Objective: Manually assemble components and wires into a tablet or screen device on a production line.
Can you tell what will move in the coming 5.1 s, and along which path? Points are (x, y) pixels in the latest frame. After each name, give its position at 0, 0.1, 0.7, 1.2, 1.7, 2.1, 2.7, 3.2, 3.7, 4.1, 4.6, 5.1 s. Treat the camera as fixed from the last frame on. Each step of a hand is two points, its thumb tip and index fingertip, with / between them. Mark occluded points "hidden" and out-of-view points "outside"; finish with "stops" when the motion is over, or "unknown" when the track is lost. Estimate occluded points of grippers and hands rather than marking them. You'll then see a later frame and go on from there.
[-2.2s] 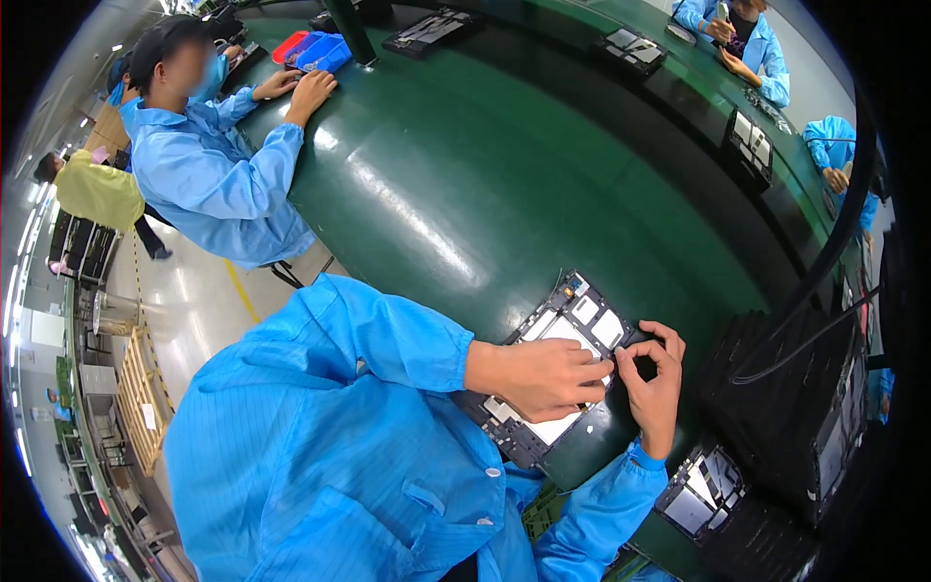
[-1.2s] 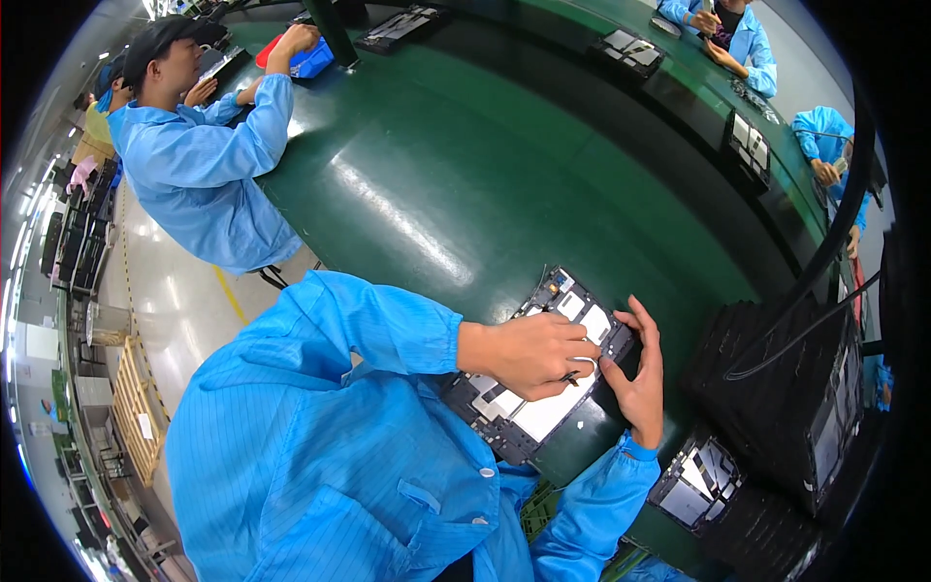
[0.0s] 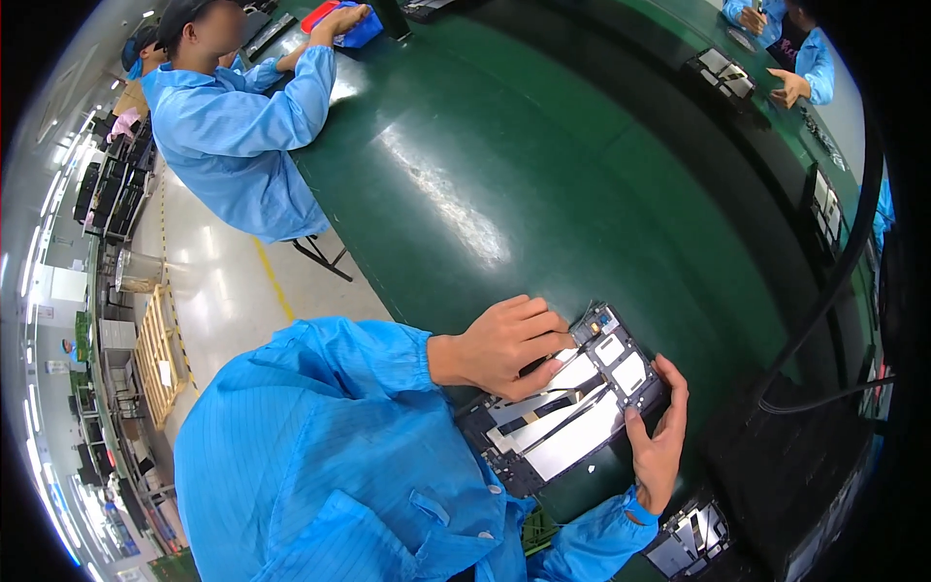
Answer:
open tablet assembly with black frame: (564, 400) (563, 399) (564, 400) (566, 401) (568, 404) (570, 402) (568, 401) (564, 399) (546, 416) (549, 407) stops
left hand: (551, 360)/(572, 343) (554, 362)/(573, 344) (559, 360)/(570, 350) (580, 323)/(592, 306) (591, 328)/(593, 315) (583, 325)/(579, 316) (579, 321)/(594, 310) (579, 318)/(586, 303) (580, 352)/(583, 353) (517, 382)/(509, 371) (498, 391)/(502, 380) (517, 375)/(520, 365)
right hand: (631, 417)/(658, 361) (631, 418)/(658, 361) (630, 423)/(656, 365) (631, 417)/(667, 358) (645, 405)/(686, 351) (649, 399)/(691, 347) (643, 398)/(688, 349) (639, 399)/(679, 353) (551, 384)/(565, 360) (560, 380)/(562, 373) (564, 370)/(569, 360) (562, 360)/(576, 357)

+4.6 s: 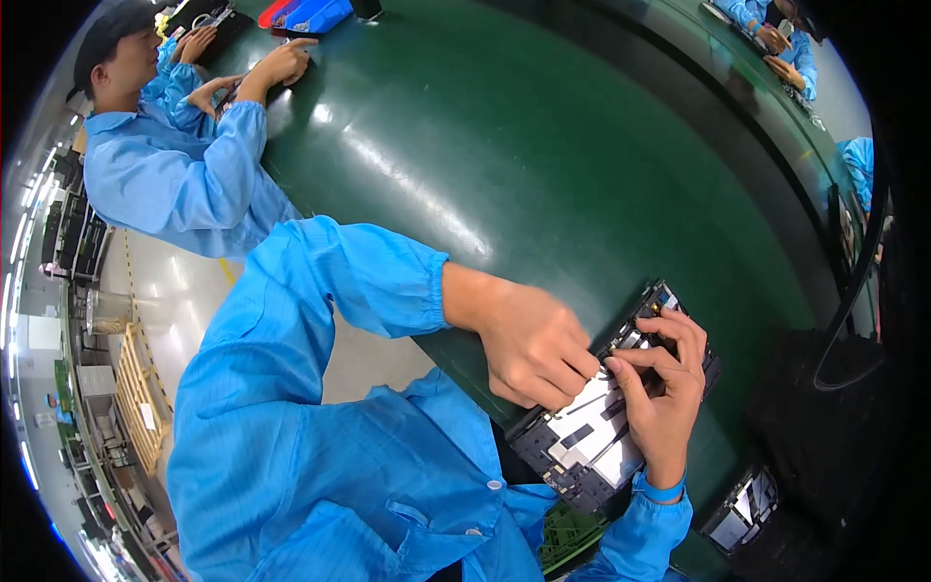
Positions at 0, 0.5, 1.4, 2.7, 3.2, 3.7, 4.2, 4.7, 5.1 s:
left hand: (551, 402)/(551, 388) (570, 381)/(569, 369) (573, 390)/(561, 365) (589, 366)/(583, 354) (590, 367)/(578, 351) (621, 342)/(593, 327) (604, 340)/(600, 322) (616, 332)/(619, 325) (614, 332)/(614, 322)
right hand: (615, 366)/(620, 354) (613, 355)/(629, 350) (621, 359)/(631, 354) (633, 330)/(646, 323) (633, 328)/(648, 322) (651, 327)/(659, 311) (651, 332)/(659, 326) (651, 330)/(659, 323) (662, 319)/(673, 304)

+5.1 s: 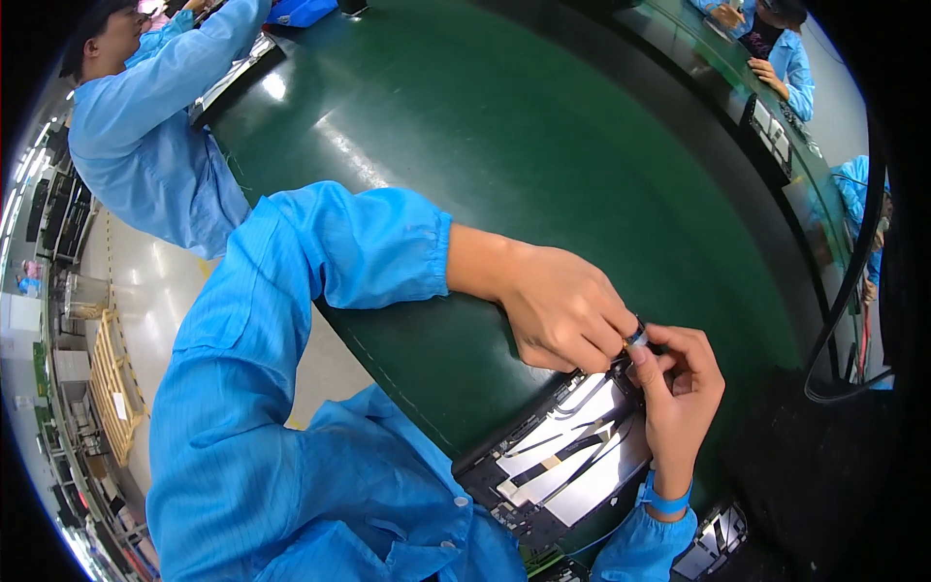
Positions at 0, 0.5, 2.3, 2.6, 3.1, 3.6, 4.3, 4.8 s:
open tablet assembly with black frame: (564, 448) (592, 440) (618, 64) stops
open tablet assembly with black frame: (711, 543) (711, 543) (622, 381) (635, 390) (645, 371) (619, 445) (615, 430) (614, 423)
left hand: (577, 362)/(578, 352) (453, 494)/(482, 499) (582, 309)/(613, 267) (589, 299)/(628, 246) (547, 352)/(597, 303) (623, 442)/(644, 439) (621, 361)/(661, 351) (604, 376)/(600, 370)
right hand: (632, 350)/(646, 335) (687, 352)/(689, 330) (534, 394)/(588, 348) (689, 456)/(704, 444) (748, 397)/(757, 366) (696, 321)/(695, 299) (664, 356)/(669, 357) (661, 349)/(669, 354)

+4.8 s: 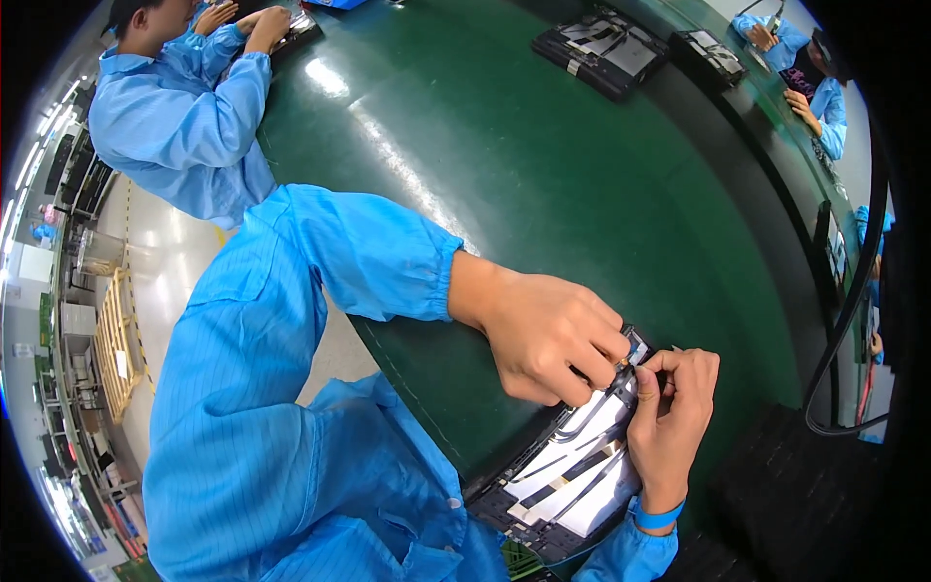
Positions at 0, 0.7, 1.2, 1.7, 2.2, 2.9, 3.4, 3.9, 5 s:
open tablet assembly with black frame: (570, 454) (577, 450) (578, 451) (576, 448) (579, 448) (590, 435) (581, 443) (568, 423) (565, 426)
left hand: (563, 387)/(555, 374) (578, 376)/(580, 363) (576, 374)/(578, 359) (578, 370)/(575, 354) (577, 368)/(581, 354) (569, 405)/(608, 362) (566, 379)/(595, 352) (569, 367)/(581, 361) (530, 499)/(605, 466)
right hand: (644, 368)/(653, 375) (638, 387)/(653, 394) (647, 390)/(660, 392) (645, 407)/(657, 404) (649, 401)/(663, 399) (643, 406)/(658, 402) (672, 435)/(686, 439) (653, 458)/(669, 460) (643, 472)/(658, 470)

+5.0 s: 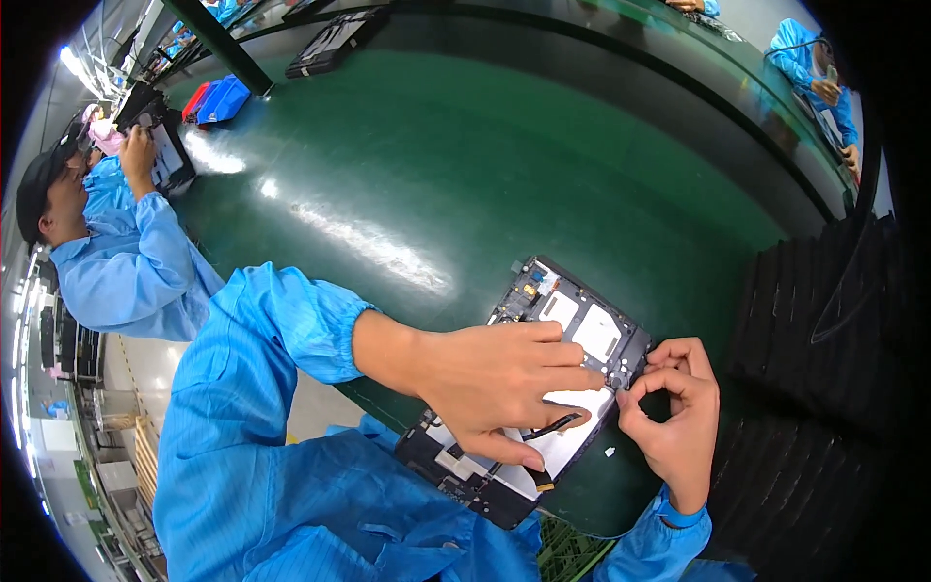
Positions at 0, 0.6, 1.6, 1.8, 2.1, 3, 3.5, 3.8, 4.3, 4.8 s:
open tablet assembly with black frame: (528, 393) (524, 394) (524, 395) (527, 399) (523, 399) (527, 394) (520, 387) (509, 382) stops
left hand: (524, 465)/(579, 412) (552, 461)/(565, 403) (556, 457)/(563, 400) (559, 464)/(561, 403) (559, 464)/(559, 403) (496, 346)/(514, 321) (490, 310)/(492, 304) (459, 340)/(449, 338) (472, 341)/(461, 340) (440, 396)/(434, 376)
right hand: (622, 402)/(636, 395) (623, 353)/(638, 350) (623, 368)/(633, 303) (625, 397)/(644, 305) (624, 399)/(633, 309) (626, 394)/(646, 305) (614, 384)/(627, 333) (517, 386)/(510, 363) (514, 379)/(520, 359) (531, 356)/(528, 353)

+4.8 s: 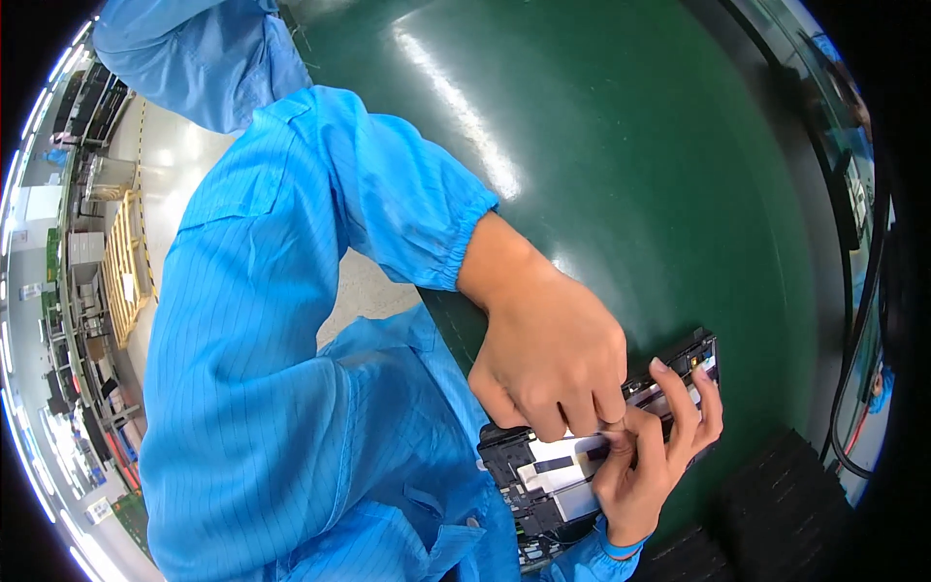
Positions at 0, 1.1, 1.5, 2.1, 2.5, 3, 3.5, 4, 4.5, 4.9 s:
open tablet assembly with black frame: (594, 444) (611, 450) (614, 467) (620, 472) (623, 471) (597, 479) (623, 465) (817, 235) (812, 175) (806, 157)
left hand: (529, 423)/(535, 399) (557, 395)/(557, 366) (578, 395)/(580, 370) (623, 377)/(624, 354) (627, 359)/(634, 354) (627, 370)/(643, 368) (446, 468)/(479, 488) (750, 247)/(766, 271) (750, 206)/(769, 221) (753, 211)/(766, 223)
right hand: (616, 424)/(619, 424) (642, 397)/(648, 390) (672, 380)/(680, 374) (673, 373)/(683, 363) (669, 385)/(697, 371) (671, 382)/(700, 367) (678, 516)/(705, 517) unknown

